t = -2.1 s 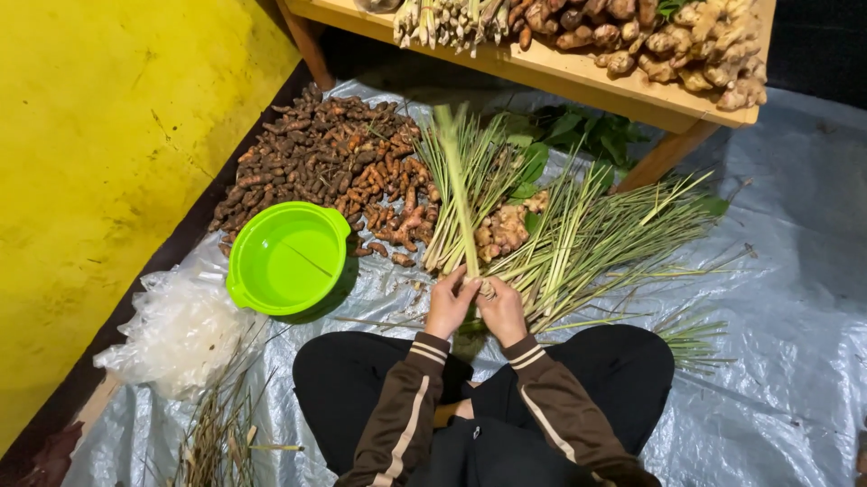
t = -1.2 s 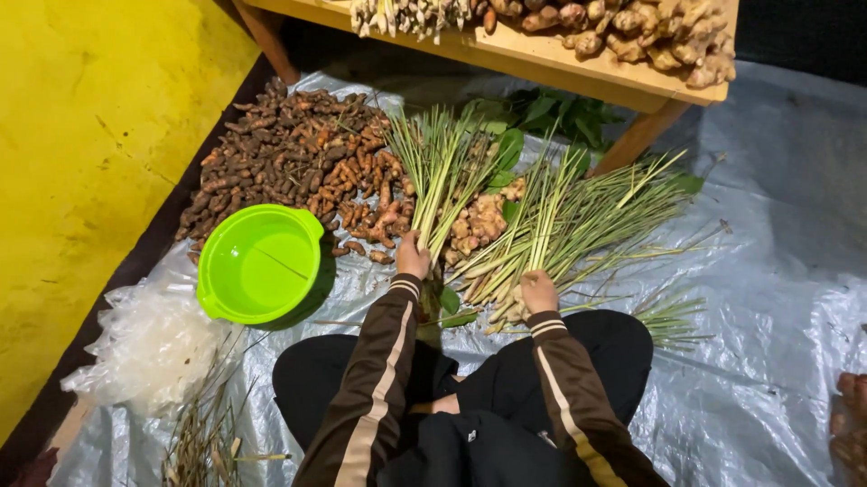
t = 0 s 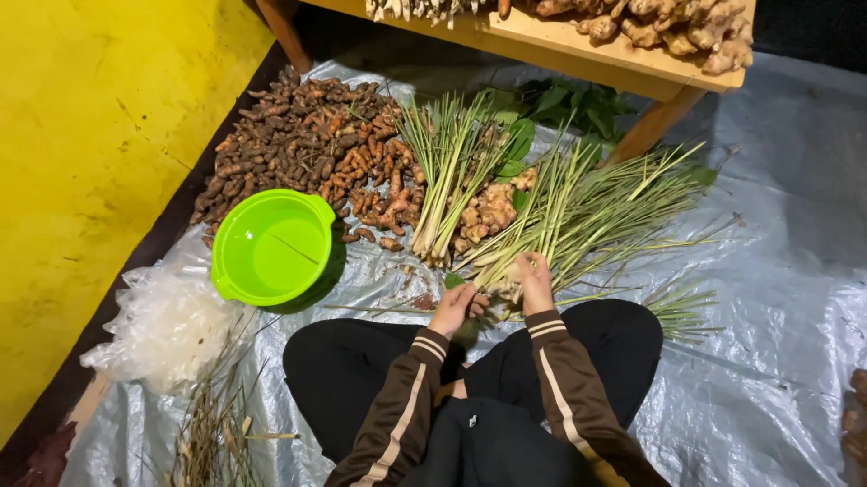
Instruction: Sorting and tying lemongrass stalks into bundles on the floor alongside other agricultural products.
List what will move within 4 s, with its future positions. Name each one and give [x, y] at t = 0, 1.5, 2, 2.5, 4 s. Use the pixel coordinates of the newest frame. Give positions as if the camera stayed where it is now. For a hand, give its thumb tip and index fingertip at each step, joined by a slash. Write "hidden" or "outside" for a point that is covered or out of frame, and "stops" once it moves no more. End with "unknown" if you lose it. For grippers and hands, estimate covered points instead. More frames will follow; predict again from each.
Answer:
beige cloth rag: [507, 281] [463, 267] [479, 271] [455, 275] [512, 271]
lemongrass stalk: [531, 233] [497, 160] [541, 194] [521, 202] [443, 178]
left hand: [470, 285]/[480, 286] [449, 272]/[456, 268] [462, 276]/[468, 274] [429, 264]/[433, 260] [436, 246]/[436, 219]
right hand: [520, 253]/[524, 252] [465, 274]/[469, 247] [488, 244]/[491, 237] [459, 272]/[462, 266] [542, 252]/[539, 249]

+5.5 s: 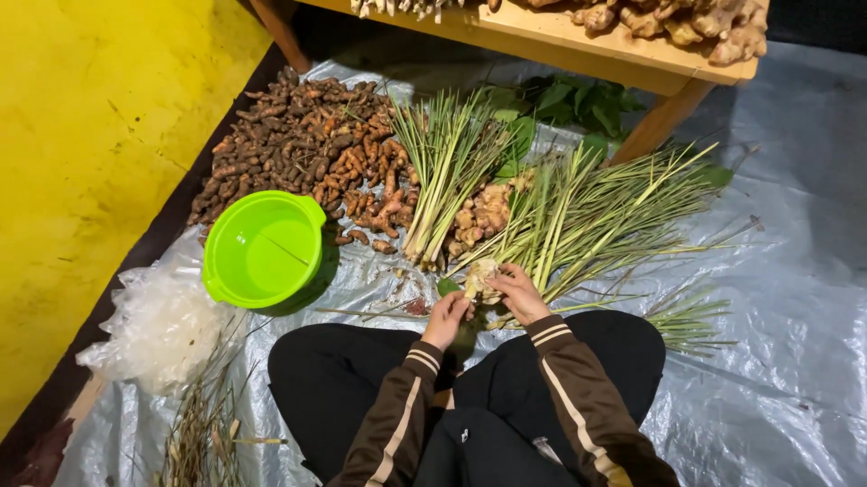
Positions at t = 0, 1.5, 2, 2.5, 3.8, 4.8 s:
beige cloth rag: [482, 280] [528, 231] [450, 269] [467, 267] [499, 256] [485, 262]
bundle of lemongrass stalks: [442, 179] [442, 179] [442, 179] [442, 179] [443, 169] [416, 172]
lemongrass stalk: [522, 230] [506, 226] [486, 208] [501, 194] [443, 174] hidden
left hand: [467, 300]/[470, 295] [453, 299]/[468, 299] [447, 281]/[456, 292] [465, 285]/[455, 270] [451, 253]/[437, 226] [423, 234]/[406, 213]
right hand: [485, 279]/[498, 265] [538, 222]/[537, 213] [459, 280]/[470, 278] [468, 269]/[474, 254] [506, 250]/[510, 238] [495, 255]/[497, 246]

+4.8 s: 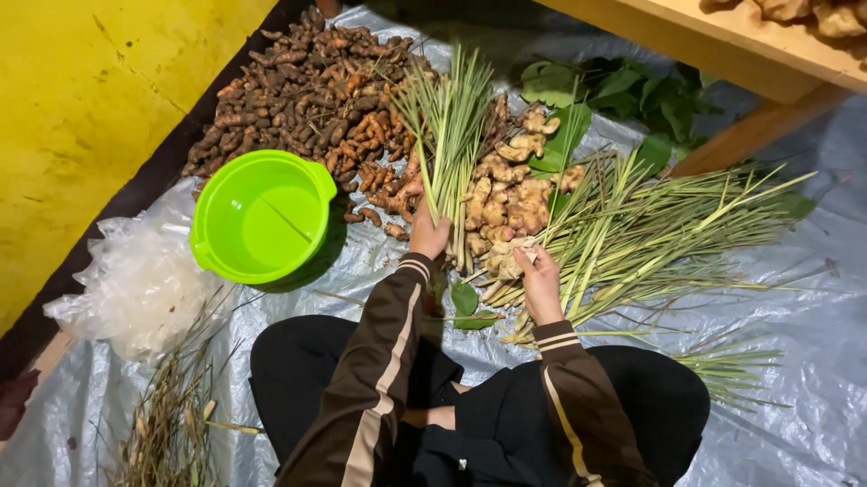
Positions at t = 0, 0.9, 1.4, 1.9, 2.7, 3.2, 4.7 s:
beige cloth rag: [509, 257] [507, 258] [510, 258] [534, 255] [558, 265] [568, 272] [513, 284]
left hand: [445, 217]/[429, 190] [433, 203]/[431, 173] [414, 224]/[406, 206] [419, 240]/[417, 231] [424, 262]/[414, 251] [425, 256]/[415, 239] [445, 270]/[436, 263]
right hand: [522, 251]/[525, 240] [522, 253]/[526, 242] [522, 253]/[526, 241] [550, 248]/[550, 239] [581, 253]/[580, 248] [592, 256]/[591, 252] [526, 261]/[524, 261]

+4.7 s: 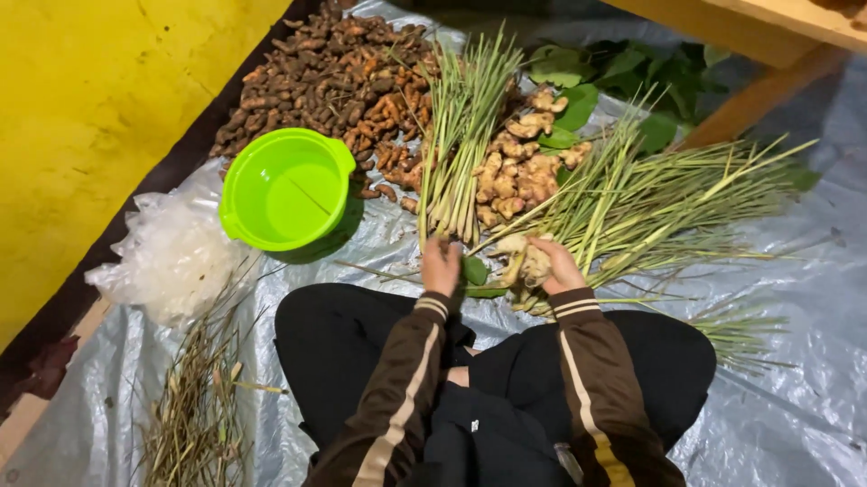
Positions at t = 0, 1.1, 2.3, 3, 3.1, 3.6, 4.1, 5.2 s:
beige cloth rag: [523, 261] [525, 269] [546, 234] [500, 264] [499, 260] [493, 258] [509, 248] [549, 230]
lemongrass stalk: hidden [543, 201] [530, 196] [538, 204] [536, 204] [532, 201] [532, 191] [516, 185]
left hand: [457, 245]/[448, 239] [492, 253]/[496, 232] [487, 268]/[487, 265] [487, 272]/[490, 278] [487, 272]/[492, 280] [493, 270]/[498, 278] [487, 267]/[492, 273] [462, 265]/[473, 277]
right hand: [535, 239]/[533, 240] [526, 249]/[524, 247] [563, 229]/[558, 211] [494, 260]/[504, 257] [503, 257]/[517, 237] [497, 256]/[490, 260] [505, 256]/[502, 252] [562, 223]/[551, 215]

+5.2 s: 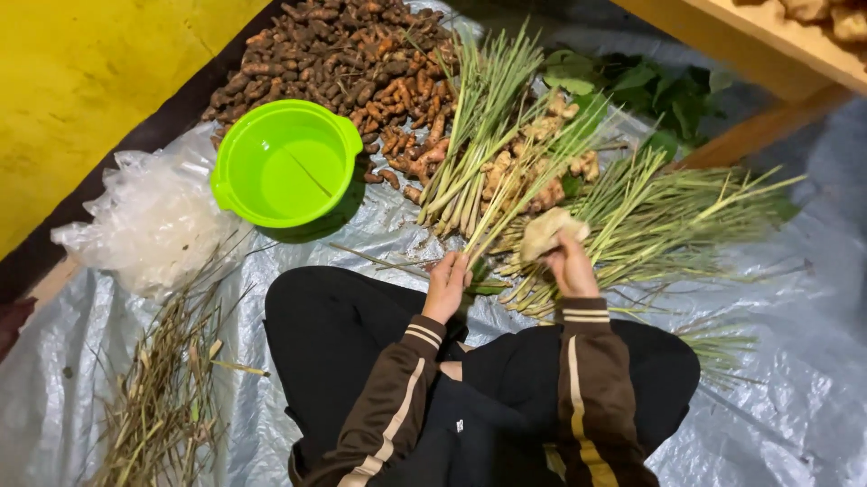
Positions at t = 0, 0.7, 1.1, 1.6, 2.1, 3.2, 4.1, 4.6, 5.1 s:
beige cloth rag: [549, 231] [498, 242] [462, 255] [476, 280] [474, 292] [481, 279] [491, 266] stops
lemongrass stalk: [524, 183] [554, 197] [527, 199] [505, 165] [469, 171] [445, 160] [496, 122] hidden hidden
left hand: [463, 257]/[473, 270] [461, 239]/[469, 242] [411, 234]/[440, 231] [469, 257]/[473, 251] [474, 265]/[473, 253] [467, 259]/[469, 247] [467, 202]/[460, 201] [464, 198]/[451, 187] [461, 207]/[442, 169]
right hand: [563, 225]/[552, 217] [499, 237]/[511, 225] [452, 253]/[471, 237] [460, 281]/[467, 264] [467, 297]/[472, 280] [482, 276]/[482, 269] [505, 266]/[506, 257] stops

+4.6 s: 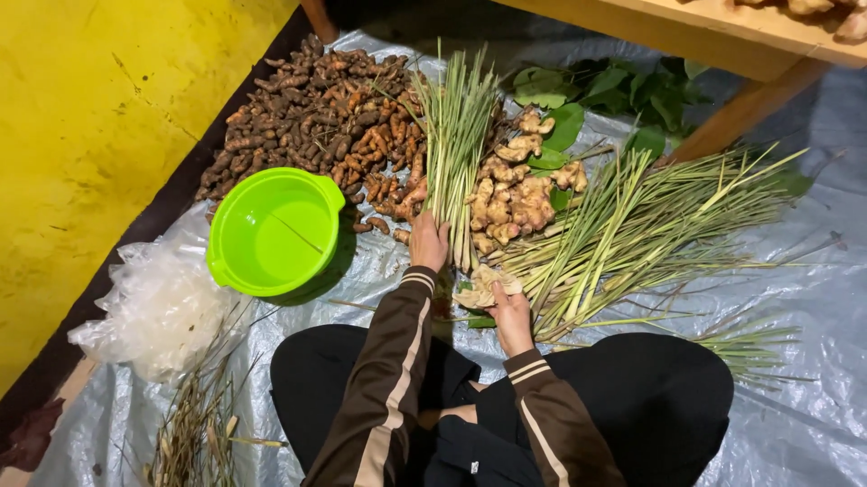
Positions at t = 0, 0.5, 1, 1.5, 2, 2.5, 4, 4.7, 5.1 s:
beige cloth rag: [488, 287] [490, 282] [566, 249] [569, 261] [500, 275] [522, 263] [514, 265] [487, 279] [494, 271]
lemongrass stalk: hidden hidden hidden [583, 230] [490, 217] [507, 244] [553, 231] [530, 227] [544, 223]
left hand: [449, 222]/[435, 214] [448, 232]/[424, 198] [509, 282]/[504, 276] [538, 302]/[528, 300] [485, 286]/[487, 278] [498, 299]/[499, 301] [487, 293]/[489, 311] [470, 283]/[462, 267] [489, 291]/[487, 278]
right hand: [499, 285]/[499, 275] [503, 282]/[503, 274] [586, 239]/[586, 234] [592, 246]/[586, 245] [494, 285]/[501, 265] [527, 254]/[548, 248] [528, 259]/[527, 250] [484, 280]/[488, 271] [494, 275]/[494, 267]

